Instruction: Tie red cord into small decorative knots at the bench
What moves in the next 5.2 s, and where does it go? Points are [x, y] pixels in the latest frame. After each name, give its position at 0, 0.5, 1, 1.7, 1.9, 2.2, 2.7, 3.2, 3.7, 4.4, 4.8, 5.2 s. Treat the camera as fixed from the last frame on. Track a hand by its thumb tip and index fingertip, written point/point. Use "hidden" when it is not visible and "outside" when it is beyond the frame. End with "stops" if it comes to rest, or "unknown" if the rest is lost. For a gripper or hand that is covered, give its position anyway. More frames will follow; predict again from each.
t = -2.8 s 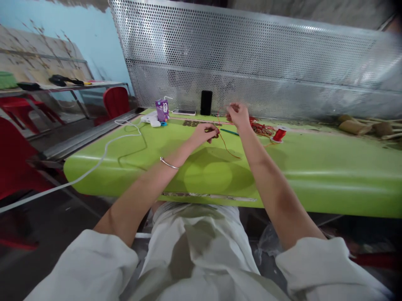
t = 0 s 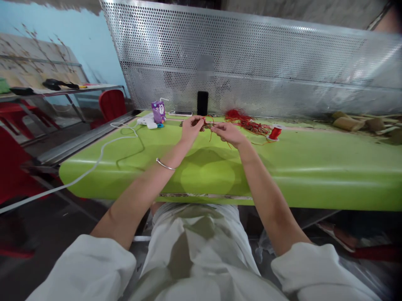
left hand: [205, 119]/[205, 120] [204, 118]/[204, 120] [205, 118]/[206, 122] [207, 120]/[207, 123] [207, 120]/[207, 124] [208, 121]/[207, 125] [208, 120]/[207, 125] [210, 121]/[209, 125] [212, 124]/[213, 127] [210, 126]/[214, 125] [210, 126]/[214, 125] [207, 121]/[214, 117]
right hand: [208, 129]/[213, 134] [210, 128]/[212, 133] [210, 125]/[212, 129] [207, 133]/[210, 136] [207, 132]/[211, 135] [208, 135]/[211, 138] [212, 134]/[214, 137] [213, 125]/[214, 126] [213, 128]/[214, 127] stops

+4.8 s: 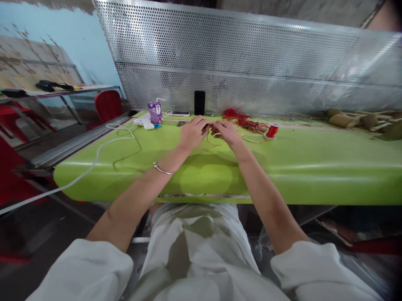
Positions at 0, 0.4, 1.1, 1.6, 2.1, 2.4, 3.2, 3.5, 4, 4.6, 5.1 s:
left hand: [207, 125]/[211, 125] [204, 121]/[211, 117] [215, 129]/[212, 131] [216, 127]/[210, 132] [213, 127]/[213, 129] [212, 124]/[212, 126] [214, 127]/[212, 131] [214, 127]/[213, 131] [210, 123]/[210, 123] [209, 123]/[210, 124] [212, 127]/[213, 129]
right hand: [211, 123]/[210, 128] [210, 124]/[212, 129] [212, 127]/[214, 132] [213, 126]/[213, 130] [212, 131]/[210, 135] [211, 130]/[209, 135] [224, 111]/[220, 117] [220, 115]/[218, 118] [217, 123]/[217, 122] [224, 120]/[221, 119] [214, 125]/[212, 121]

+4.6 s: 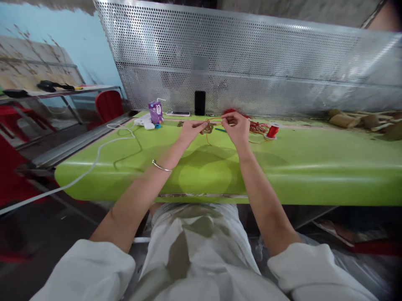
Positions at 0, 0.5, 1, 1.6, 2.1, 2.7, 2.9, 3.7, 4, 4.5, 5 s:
gold coin charm with red cord: [208, 128] [210, 131] [211, 134] [211, 136] [209, 130] stops
left hand: [209, 124]/[210, 124] [212, 128]/[213, 129] [213, 133]/[214, 136] [213, 137]/[214, 138] [212, 127]/[211, 129] [212, 128]/[211, 130] [212, 128]/[212, 129] [210, 125]/[210, 125] [210, 124]/[209, 123] [212, 123]/[210, 123] [211, 125]/[210, 127]
right hand: [224, 120]/[221, 119] [215, 126]/[212, 122] [210, 128]/[211, 130] [211, 107]/[211, 113] [211, 117]/[214, 117] [215, 117]/[219, 123] [221, 110]/[224, 119] [209, 126]/[212, 125] [208, 127]/[212, 126] [209, 125]/[212, 125] [214, 115]/[217, 122]

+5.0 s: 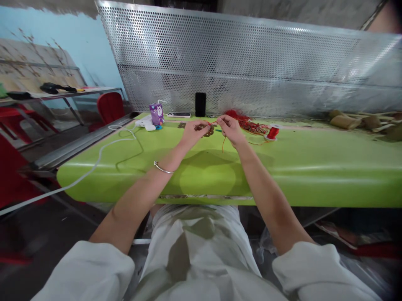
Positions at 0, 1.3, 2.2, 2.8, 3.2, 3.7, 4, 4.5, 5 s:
right hand: [215, 116]/[218, 123] [207, 130]/[212, 130] [208, 131]/[212, 130] [208, 128]/[211, 127] [208, 125]/[211, 128] [209, 125]/[210, 131] [208, 124]/[210, 130] [210, 124]/[211, 128] [211, 130]/[209, 131]

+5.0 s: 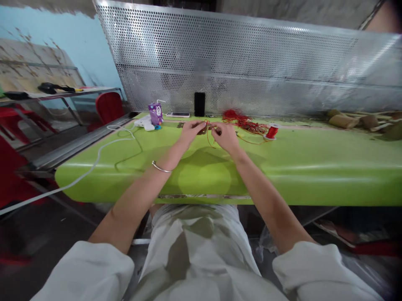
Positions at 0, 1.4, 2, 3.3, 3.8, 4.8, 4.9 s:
gold coin charm with red cord: [205, 129] [205, 128] [204, 129] [209, 131] [208, 133] stops
left hand: [209, 123]/[207, 127] [209, 125]/[208, 127] [205, 125]/[206, 127] [210, 128]/[211, 132] [211, 133]/[211, 138] [211, 137]/[210, 141] [211, 139]/[211, 141]
right hand: [210, 129]/[208, 130] [219, 117]/[213, 124] [207, 130]/[208, 119] [209, 132]/[208, 125] [208, 130]/[208, 129] [228, 111]/[228, 114] [227, 111]/[227, 115]

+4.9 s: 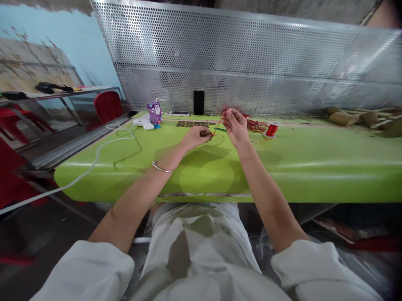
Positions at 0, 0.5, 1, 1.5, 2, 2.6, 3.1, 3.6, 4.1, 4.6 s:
gold coin charm with red cord: [208, 135] [212, 136] [205, 129] [203, 127] [203, 128] [207, 130] stops
left hand: [210, 137]/[210, 140] [216, 140]/[214, 142] [209, 125]/[210, 126] [207, 122]/[205, 124] [208, 124]/[207, 125] [212, 129]/[212, 128] [211, 126]/[210, 129] [208, 123]/[206, 126] [205, 126]/[209, 126] [209, 128]/[212, 125]
right hand: [226, 109]/[227, 113] [226, 110]/[225, 114] [216, 117]/[219, 114] [207, 125]/[213, 130] [214, 123]/[217, 129] [211, 121]/[214, 124] [209, 121]/[212, 125] [205, 128]/[209, 132] [212, 127]/[208, 125] [210, 125]/[211, 127]

